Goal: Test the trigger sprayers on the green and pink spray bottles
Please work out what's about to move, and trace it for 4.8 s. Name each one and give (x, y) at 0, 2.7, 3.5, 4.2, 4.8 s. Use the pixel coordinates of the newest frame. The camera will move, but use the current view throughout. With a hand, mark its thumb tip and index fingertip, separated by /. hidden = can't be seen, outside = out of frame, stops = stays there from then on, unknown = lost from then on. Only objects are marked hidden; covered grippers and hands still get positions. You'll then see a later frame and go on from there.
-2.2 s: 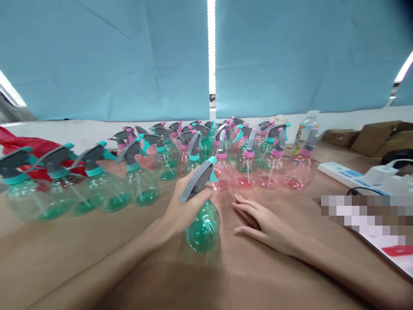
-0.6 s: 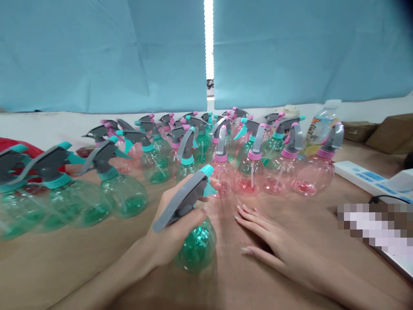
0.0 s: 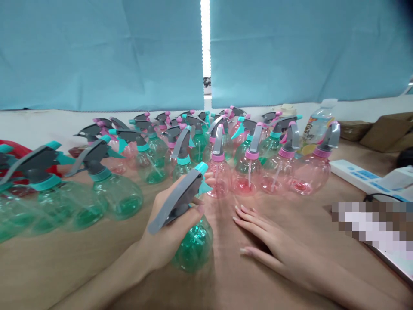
left hand: (203, 206)/(215, 180) (198, 205)/(203, 196) (201, 203)/(211, 178) (200, 204)/(208, 183) (200, 205)/(208, 193)

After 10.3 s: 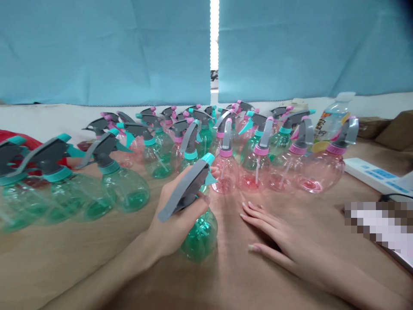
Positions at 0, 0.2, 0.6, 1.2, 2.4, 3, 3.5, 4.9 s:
green spray bottle: (198, 220) (198, 220) (198, 221) (198, 221) hidden (197, 219) (198, 219) (174, 244)
left hand: (208, 197)/(202, 192) (208, 197)/(204, 191) (208, 198)/(212, 184) (208, 198)/(206, 191) unknown

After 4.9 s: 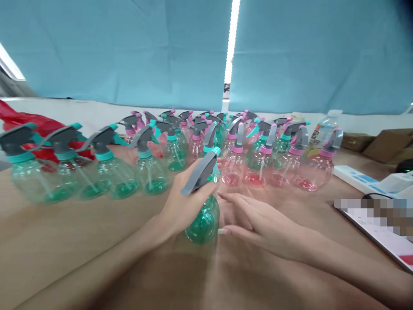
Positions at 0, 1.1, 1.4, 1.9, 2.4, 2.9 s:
green spray bottle: (202, 207) (176, 178) (179, 169) (179, 165) (179, 160) (179, 160)
green spray bottle: (208, 150) (208, 150) (208, 150) (208, 150) (208, 150) (208, 160)
left hand: (213, 183)/(214, 181) (144, 201)/(144, 190) (152, 209)/(155, 199) (154, 207)/(156, 200) (157, 205)/(156, 198) (163, 215)/(166, 207)
right hand: (224, 230)/(217, 196) (167, 194)/(184, 175) (171, 181)/(186, 163) (172, 178)/(186, 160) (212, 169)/(218, 159) (198, 165)/(211, 153)

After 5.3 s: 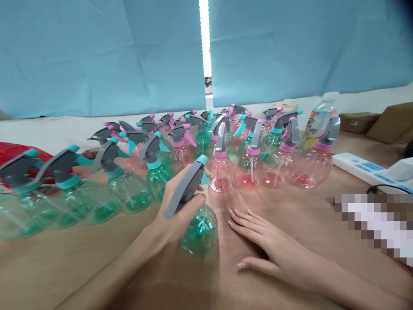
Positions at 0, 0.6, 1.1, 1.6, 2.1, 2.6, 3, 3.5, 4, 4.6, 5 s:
left hand: (202, 192)/(202, 193) (203, 194)/(208, 182) (206, 194)/(200, 192) (205, 196)/(208, 183) (204, 195)/(198, 195) (204, 196)/(199, 194) (202, 198)/(199, 195) (203, 199)/(198, 195) (204, 198)/(196, 196) (204, 198)/(200, 194) (206, 195)/(211, 183)
right hand: (241, 269)/(229, 222) (242, 264)/(228, 223) (241, 262)/(229, 222) (240, 262)/(227, 223) (239, 263)/(229, 225) (240, 262)/(229, 226) stops

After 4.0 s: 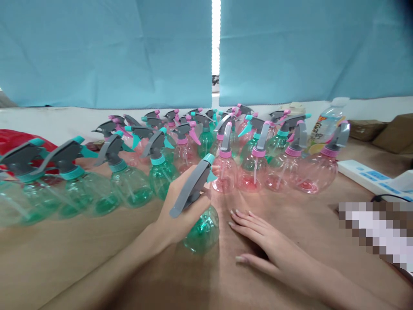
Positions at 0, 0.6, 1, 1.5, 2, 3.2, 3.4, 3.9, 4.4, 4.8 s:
left hand: (208, 197)/(200, 194) (209, 197)/(205, 192) (210, 194)/(216, 182) (209, 195)/(209, 188) (205, 195)/(202, 192) (211, 193)/(217, 175) (211, 195)/(222, 172) (211, 197)/(215, 185) (212, 198)/(219, 180) (213, 194)/(213, 189)

